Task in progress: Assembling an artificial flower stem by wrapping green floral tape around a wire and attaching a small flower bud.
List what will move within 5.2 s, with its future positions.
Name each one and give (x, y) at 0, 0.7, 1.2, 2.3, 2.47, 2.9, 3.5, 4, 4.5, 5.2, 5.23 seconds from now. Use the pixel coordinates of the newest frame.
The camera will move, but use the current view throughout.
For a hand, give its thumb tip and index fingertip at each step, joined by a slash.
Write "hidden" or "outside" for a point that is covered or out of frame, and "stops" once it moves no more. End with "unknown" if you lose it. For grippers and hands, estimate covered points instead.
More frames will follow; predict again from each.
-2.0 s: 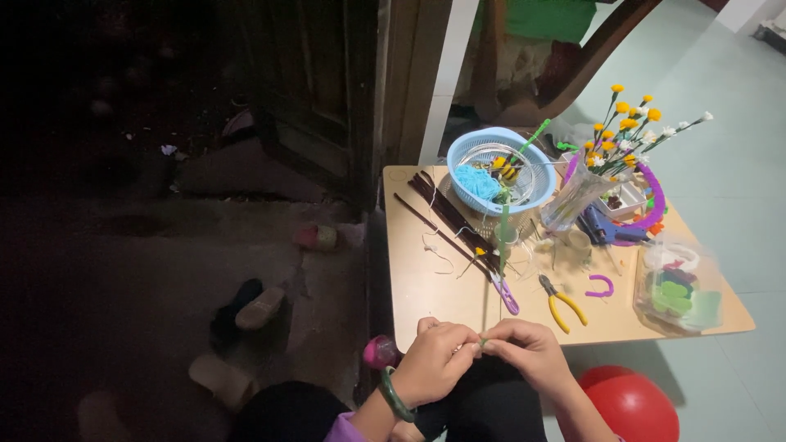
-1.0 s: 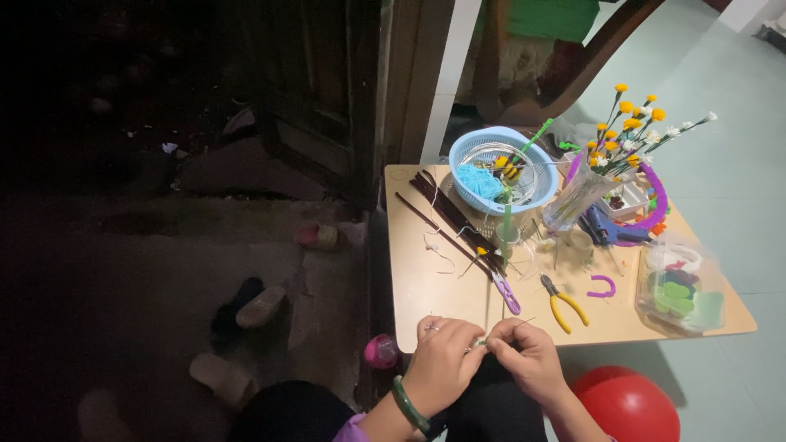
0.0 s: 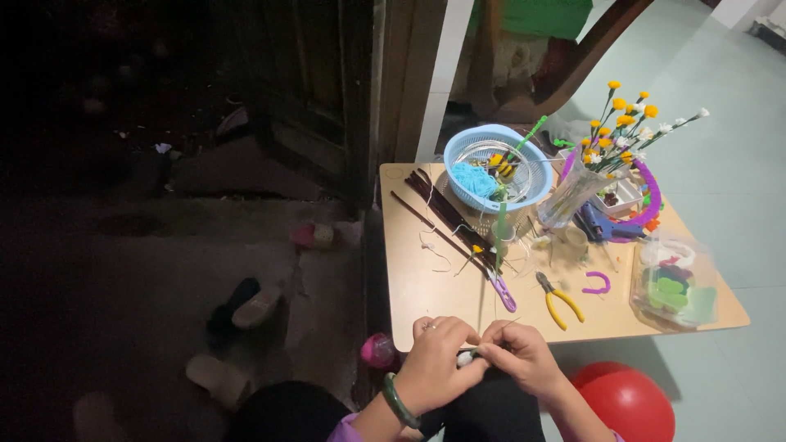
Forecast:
left hand: (479, 364)/(477, 348) (475, 357)/(472, 377) (470, 351)/(476, 336) (468, 349)/(469, 350) (465, 351)/(473, 353) (477, 366)/(475, 346) (468, 351)/(476, 358) stops

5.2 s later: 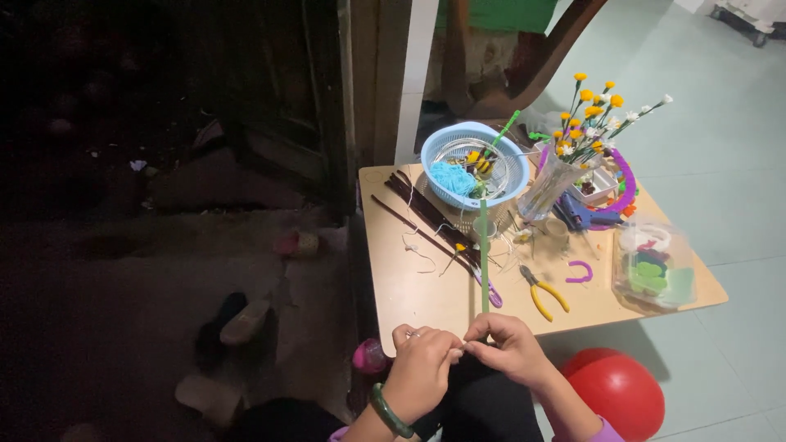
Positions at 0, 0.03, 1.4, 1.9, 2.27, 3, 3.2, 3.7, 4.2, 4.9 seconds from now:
left hand: (455, 352)/(459, 355) (454, 352)/(460, 356) (457, 350)/(457, 351) (452, 351)/(460, 345) (456, 343)/(458, 347) (457, 343)/(459, 342) (450, 344)/(458, 340) (465, 346)/(467, 339) stops
right hand: (472, 350)/(469, 346) (472, 350)/(471, 347) (465, 351)/(468, 351) (471, 346)/(473, 346) (472, 349)/(469, 334) (481, 342)/(485, 344) (480, 344)/(480, 337) (480, 344)/(483, 346) (480, 342)/(481, 342) (478, 342)/(476, 340)

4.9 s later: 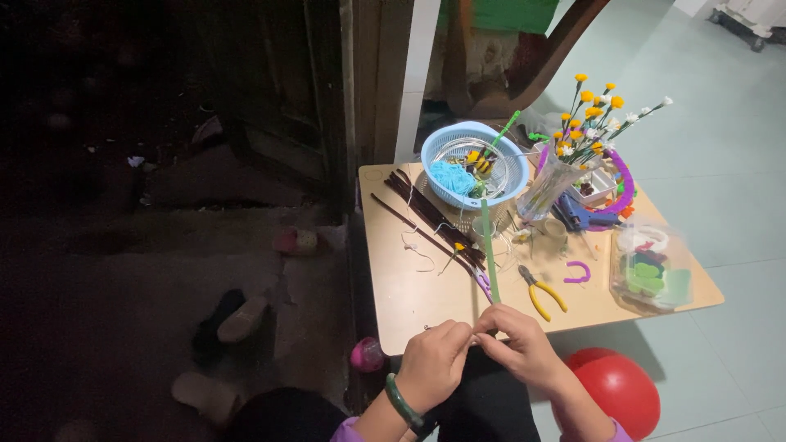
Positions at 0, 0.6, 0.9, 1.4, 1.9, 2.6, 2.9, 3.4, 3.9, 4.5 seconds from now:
wire flower stem with white bud: (472, 336) (446, 317) (455, 321) (465, 318) (467, 324) (471, 331) stops
left hand: (468, 342)/(468, 340) (445, 322)/(445, 321) (450, 335)/(451, 322) (458, 331)/(454, 320) (452, 335)/(453, 336) (458, 341)/(459, 341) (458, 341)/(459, 343) (474, 353)/(462, 329) (459, 337)/(457, 344) (458, 339)/(455, 345)
right hand: (479, 339)/(477, 337) (454, 315)/(445, 281) (465, 319)/(467, 327) (501, 302)/(491, 315) (494, 316)/(490, 322) (498, 314)/(498, 333) (496, 318)/(494, 330) (502, 313)/(505, 329) (491, 323)/(498, 338) (489, 327)/(485, 327)

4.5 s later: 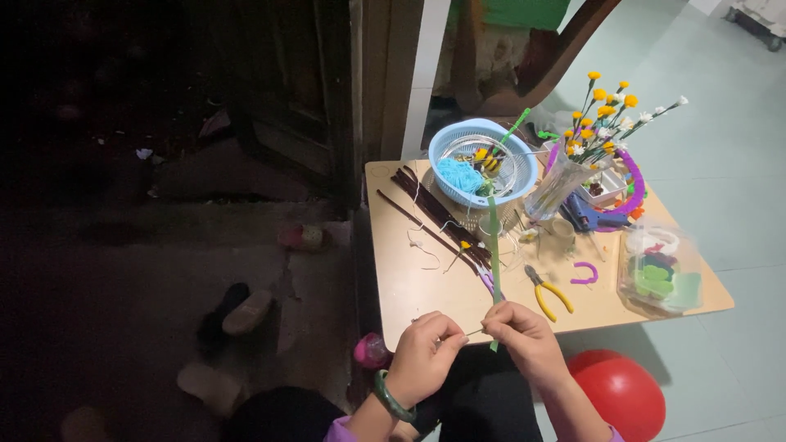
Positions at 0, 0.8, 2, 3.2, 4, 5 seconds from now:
wire flower stem with white bud: (473, 331) (474, 325) (471, 328) (471, 325) (442, 308) (473, 341)
left hand: (461, 340)/(458, 345) (461, 340)/(465, 325) (459, 341)/(459, 339) (456, 332)/(456, 334) (440, 313)/(450, 302) (460, 332)/(474, 318)
right hand: (491, 328)/(488, 328) (498, 310)/(497, 316) (490, 334)/(481, 308) (506, 318)/(499, 322) (451, 344)/(448, 345) (484, 332)/(485, 339)

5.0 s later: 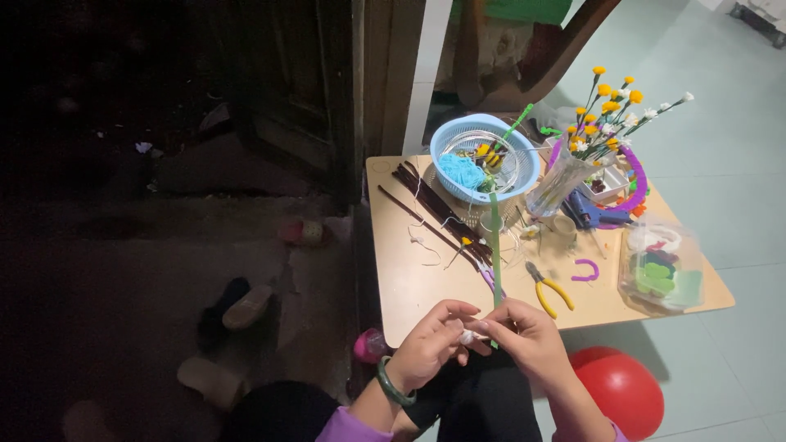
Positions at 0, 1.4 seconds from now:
left hand: (460, 325)/(475, 312) (465, 334)/(470, 335)
right hand: (485, 326)/(485, 333) (508, 320)/(499, 308)

